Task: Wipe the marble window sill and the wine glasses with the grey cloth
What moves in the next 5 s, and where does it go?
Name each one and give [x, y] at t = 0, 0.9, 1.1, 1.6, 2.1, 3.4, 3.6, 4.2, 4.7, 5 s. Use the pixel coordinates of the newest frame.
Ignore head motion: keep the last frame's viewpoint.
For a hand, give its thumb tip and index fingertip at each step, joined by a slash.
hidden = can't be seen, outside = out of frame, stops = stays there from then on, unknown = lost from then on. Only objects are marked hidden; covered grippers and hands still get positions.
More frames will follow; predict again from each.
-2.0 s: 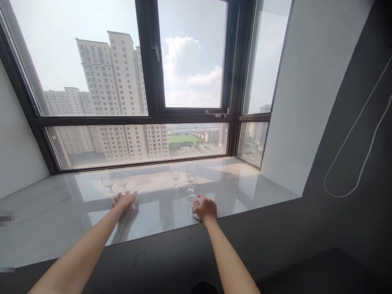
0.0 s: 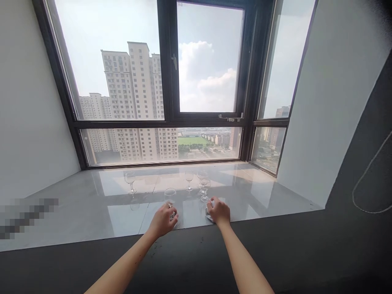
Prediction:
grey cloth: [210, 213] [209, 213] [210, 213] [210, 213] [210, 213] [210, 213] [210, 213] [210, 214] [206, 210] [202, 206]
left hand: [177, 215]/[177, 215] [177, 215]/[176, 215] [176, 215]/[176, 215] [177, 214]/[176, 214] [176, 213]/[175, 214] [179, 220]/[177, 217] [180, 222]/[177, 218] stops
right hand: [210, 201]/[211, 202] [210, 202]/[211, 202] [210, 202]/[211, 202] [210, 202]/[211, 202] [210, 202]/[211, 202] [210, 202]/[211, 202] [210, 202]/[211, 203] [210, 202]/[214, 193] [205, 210]/[209, 198] [204, 206]/[203, 194]

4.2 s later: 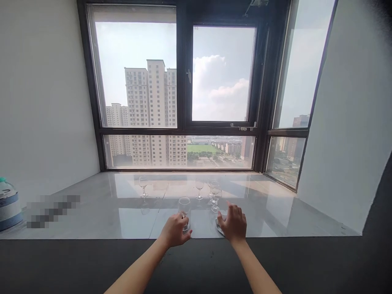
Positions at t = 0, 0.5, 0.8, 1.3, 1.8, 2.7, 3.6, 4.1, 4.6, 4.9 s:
clear wine glass: [184, 212] [184, 212] [185, 213] [184, 215] [184, 218] [185, 223] [185, 225] [185, 224] [185, 224] [184, 219]
grey cloth: [221, 225] [217, 220] [213, 215] [178, 198] [178, 199] [177, 198] [180, 196] [180, 196] [180, 198] [182, 199]
left hand: [190, 231]/[186, 226] [190, 231]/[186, 226] [190, 232]/[187, 226] [189, 231]/[188, 226] [189, 231]/[187, 226] [189, 231]/[188, 225] [189, 232]/[192, 220] unknown
right hand: [222, 211]/[226, 203] [216, 220]/[221, 207] [216, 216]/[215, 203] [183, 205]/[179, 188] [182, 200]/[182, 183] [178, 200]/[179, 187] [171, 201]/[177, 187] [175, 200]/[177, 188] [178, 199]/[180, 190] [180, 196]/[182, 189]

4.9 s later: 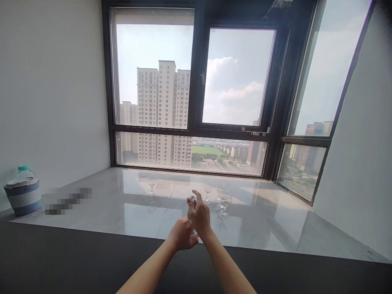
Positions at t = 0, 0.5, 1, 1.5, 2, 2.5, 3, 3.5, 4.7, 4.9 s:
clear wine glass: [192, 222] [192, 219] [190, 213] [187, 213] [188, 212] [190, 214] [190, 214] [187, 212] stops
grey cloth: [192, 202] [198, 198] [208, 207] [199, 221] [206, 224] [249, 222] [240, 220] stops
left hand: [198, 236]/[201, 227] [197, 233]/[195, 230] [196, 230]/[194, 226] [196, 229]/[198, 211] [196, 227]/[197, 210] [197, 228]/[198, 213] [197, 228]/[197, 216] [196, 225]/[193, 225] stops
right hand: [191, 199]/[192, 191] [208, 191]/[210, 186] [217, 199]/[221, 195] [204, 214]/[203, 207] [213, 213]/[213, 206] [244, 226]/[246, 215] [240, 217]/[246, 213] [241, 221]/[247, 214] stops

